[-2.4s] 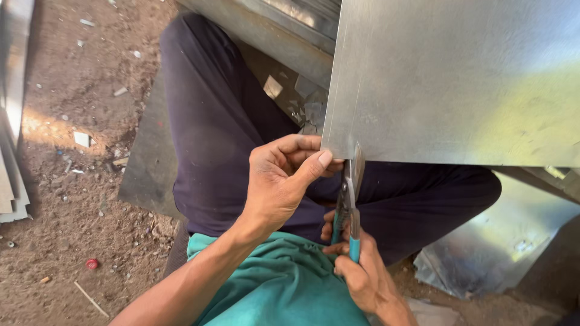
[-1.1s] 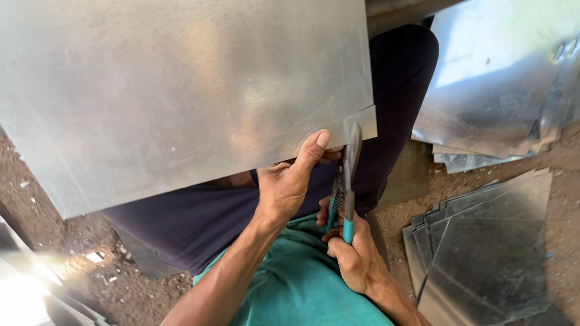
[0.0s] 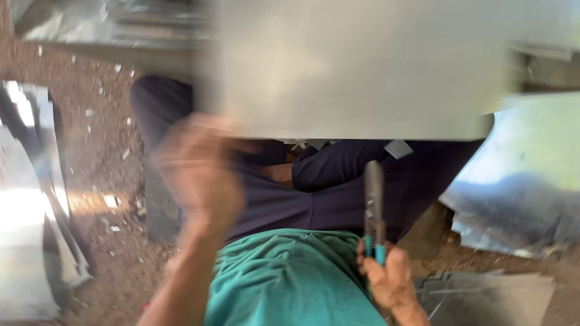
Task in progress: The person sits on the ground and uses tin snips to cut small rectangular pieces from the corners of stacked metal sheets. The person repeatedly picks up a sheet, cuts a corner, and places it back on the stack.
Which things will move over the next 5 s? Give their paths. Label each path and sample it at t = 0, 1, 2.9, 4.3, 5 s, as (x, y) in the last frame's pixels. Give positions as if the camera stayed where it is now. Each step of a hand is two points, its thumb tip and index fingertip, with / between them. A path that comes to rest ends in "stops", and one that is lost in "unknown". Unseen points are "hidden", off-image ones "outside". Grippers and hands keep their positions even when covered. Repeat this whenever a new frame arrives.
teal-handled tin snips: (374, 216) (341, 185) (381, 200) (338, 188) (371, 181)
metal sheet: (358, 59) (395, 56) (352, 29) (324, 37) (263, 42)
left hand: (213, 124)/(219, 124) (295, 78)/(290, 110) (162, 93)/(136, 90) (250, 80)/(259, 118) (363, 136)/(364, 129)
right hand: (364, 258)/(356, 248) (342, 234)/(341, 234) (369, 242)/(363, 234) (352, 231)/(343, 222) (356, 230)/(350, 201)

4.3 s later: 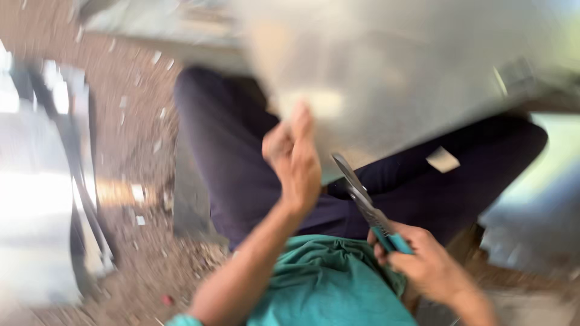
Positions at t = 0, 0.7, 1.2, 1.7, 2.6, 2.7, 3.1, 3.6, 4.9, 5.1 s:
teal-handled tin snips: (369, 206) (399, 202) (403, 199) (378, 215) (345, 181) (343, 185) (407, 221) (411, 205) (379, 237) (381, 225)
metal sheet: (399, 63) (290, 52) (279, 41) (353, 63) (428, 53) (425, 59) (280, 47) (294, 62) (561, 168) (524, 175)
left hand: (311, 95)/(311, 133) (405, 160)/(404, 153) (402, 138)/(381, 131) (217, 124)/(217, 116) (302, 126)/(303, 128) (302, 84)/(295, 116) (381, 139)/(369, 144) (415, 166)/(412, 159) (561, 189)/(532, 189) (422, 175)/(458, 161)
right hand: (382, 253)/(370, 241) (383, 251)/(376, 220) (407, 236)/(412, 231) (369, 254)/(361, 248) (336, 227)/(336, 229) (340, 230)/(339, 229) (385, 260)/(376, 236) (389, 249)/(383, 222) (366, 259)/(362, 253) (368, 262)/(360, 255)

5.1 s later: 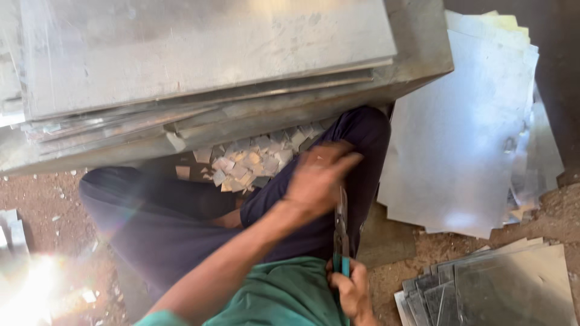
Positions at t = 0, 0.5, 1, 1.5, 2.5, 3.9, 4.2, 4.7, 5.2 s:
teal-handled tin snips: (341, 234) (367, 225) (294, 208) (228, 199) (304, 202) (322, 221) (285, 223) (273, 219) (265, 201)
metal sheet: (208, 45) (243, 12) (213, 16) (215, 49) (162, 112) (188, 104) (273, 69) (267, 65) (272, 77)
left hand: (336, 176)/(358, 153) (110, 62)/(64, 23) (155, 179)/(169, 182) (147, 182)/(158, 174) (222, 153)/(226, 171) (135, 167)/(143, 168) (184, 182)/(193, 177) (187, 176)/(197, 165) (189, 177)/(200, 167)
right hand: (336, 275)/(330, 270) (359, 263)/(356, 258) (306, 253)/(305, 249) (233, 251)/(229, 223) (291, 257)/(286, 224) (325, 252)/(325, 250) (288, 277)/(282, 254) (271, 272)/(269, 240) (265, 251)/(263, 227)

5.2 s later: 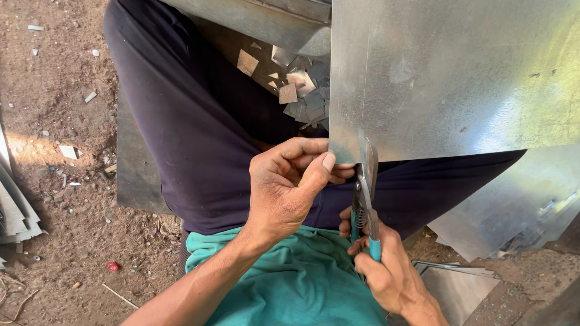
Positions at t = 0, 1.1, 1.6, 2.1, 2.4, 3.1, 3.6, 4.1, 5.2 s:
teal-handled tin snips: (364, 199) (389, 210) (401, 202) (372, 199) (368, 213) (340, 188) (345, 183) (393, 210) (394, 218)
metal sheet: (462, 72) (326, 49) (363, 50) (317, 21) (358, 45) (431, 53) (432, 59) (308, 31) (332, 36)
left hand: (328, 157)/(337, 146) (411, 170)/(408, 163) (435, 155)/(425, 148) (320, 129)/(306, 95) (235, 105)/(239, 92) (300, 145)/(307, 134) (323, 78)/(312, 109) (384, 148)/(378, 151) (411, 175)/(395, 147)
right hand: (361, 258)/(346, 222) (366, 259)/(360, 222) (388, 241)/(383, 228) (372, 245)/(372, 237) (362, 256)/(358, 254) (334, 253)/(317, 209) (340, 234)/(335, 232) (366, 262)/(359, 224) (376, 244)/(374, 238)

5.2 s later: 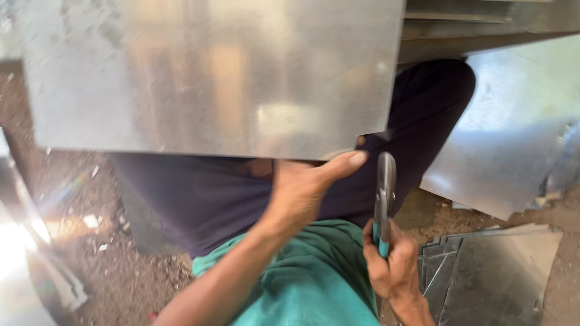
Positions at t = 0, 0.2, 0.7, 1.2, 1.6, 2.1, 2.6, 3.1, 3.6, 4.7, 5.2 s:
teal-handled tin snips: (383, 205) (364, 207) (319, 189) (322, 177) (338, 188) (373, 189) (376, 183) (358, 193) (341, 191) (365, 177) (363, 183)
metal sheet: (213, 68) (231, 71) (375, 38) (375, 41) (363, 52) (241, 49) (248, 41) (217, 10) (517, 98) (502, 137) (502, 137)
left hand: (342, 158)/(326, 136) (129, 121)/(161, 106) (254, 144)/(262, 136) (258, 143)/(266, 137) (250, 76)/(263, 107) (377, 139)/(377, 137) (376, 134)/(374, 126) (328, 136)/(311, 107) (465, 171)/(447, 168) (430, 248)/(434, 235) (438, 261)/(441, 246)
right hand: (371, 237)/(369, 231) (369, 245)/(366, 243) (322, 249)/(307, 216) (323, 230)/(315, 221) (351, 237)/(337, 222) (346, 235)/(340, 202) (357, 224)/(353, 216) (358, 236)/(360, 230) (346, 233)/(343, 232) (365, 219)/(363, 220) (364, 225)/(362, 226)

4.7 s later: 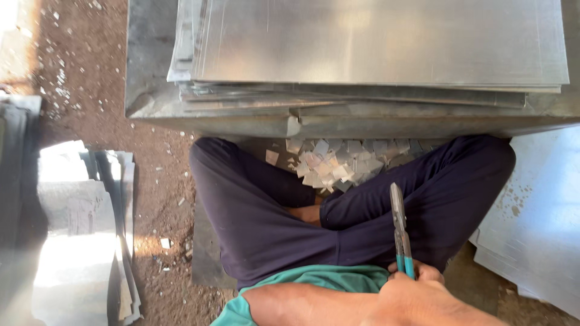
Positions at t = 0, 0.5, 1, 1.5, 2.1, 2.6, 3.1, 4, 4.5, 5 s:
teal-handled tin snips: (401, 231) (398, 235) (397, 234) (394, 229) (391, 223) (326, 213) (321, 193) (385, 224) (388, 204) (399, 211)
metal sheet: (381, 36) (381, 36) (381, 36) (381, 36) (362, 43) (353, 64) (350, 75) (280, 119) (277, 107) (257, 74)
left hand: (456, 277)/(461, 271) (463, 289)/(468, 281) (455, 283)/(459, 275) (376, 173)/(366, 151) (238, 125)/(239, 122) (264, 155)/(272, 151) (268, 156)/(275, 152) (362, 168)/(365, 165) (365, 163)/(368, 159) (339, 157)/(329, 145)
right hand: (398, 272)/(396, 273) (397, 276)/(394, 277) (393, 277)/(391, 279) (393, 281)/(389, 281) (380, 274)/(376, 257) (328, 261)/(316, 234) (321, 241)/(315, 224) (366, 271)/(361, 240) (380, 247)/(372, 240) (393, 251)/(392, 244)

